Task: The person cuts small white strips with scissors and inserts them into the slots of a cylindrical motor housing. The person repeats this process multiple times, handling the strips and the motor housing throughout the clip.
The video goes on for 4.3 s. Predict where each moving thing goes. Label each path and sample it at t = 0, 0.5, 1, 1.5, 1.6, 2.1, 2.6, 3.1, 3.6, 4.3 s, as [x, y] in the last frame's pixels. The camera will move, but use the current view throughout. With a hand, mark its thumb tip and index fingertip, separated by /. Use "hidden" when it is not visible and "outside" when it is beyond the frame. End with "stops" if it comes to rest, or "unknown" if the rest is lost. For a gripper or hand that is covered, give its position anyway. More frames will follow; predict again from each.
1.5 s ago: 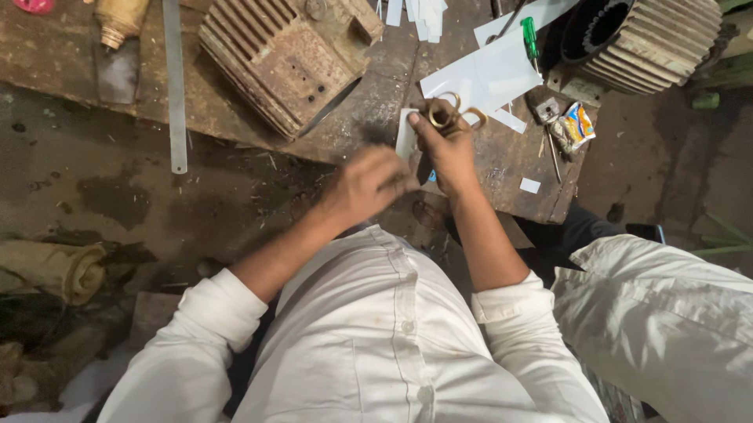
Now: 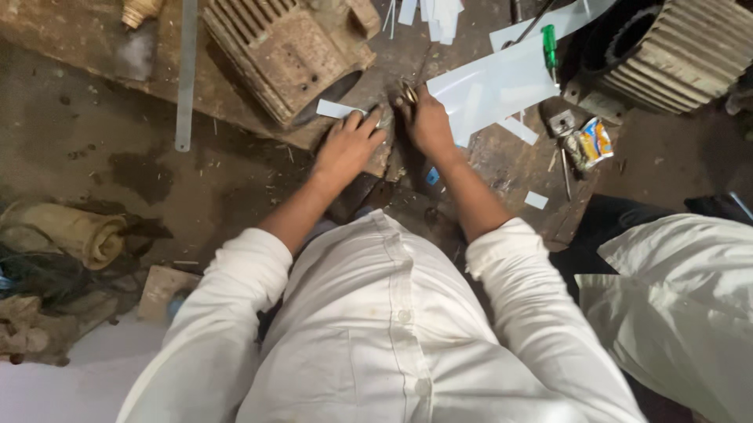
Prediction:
small white strip: [340, 112] [399, 112] [333, 114] [336, 100] [331, 103] [329, 105] [327, 100] hidden hidden hidden
rusty finned motor housing: [288, 49] [288, 49] [288, 49] [288, 49] [288, 49] [288, 49] [288, 49] [291, 43] [314, 50] [337, 59]
left hand: [368, 144]/[376, 134] [383, 105]/[385, 88] [253, 92]/[256, 78] [202, 125]/[200, 113] [203, 130]/[200, 117] [224, 112]/[224, 100] [222, 93]/[217, 81] [236, 40]/[193, 6] [227, 95]/[236, 75] [274, 90]/[276, 73]
right hand: [400, 101]/[413, 89] [391, 124]/[408, 92] [333, 119]/[338, 105] [324, 101]/[341, 86] [325, 109]/[343, 90] [330, 117]/[341, 111] [330, 114]/[340, 103] [321, 108]/[331, 96] [375, 100]/[380, 90] [383, 94]/[384, 89]

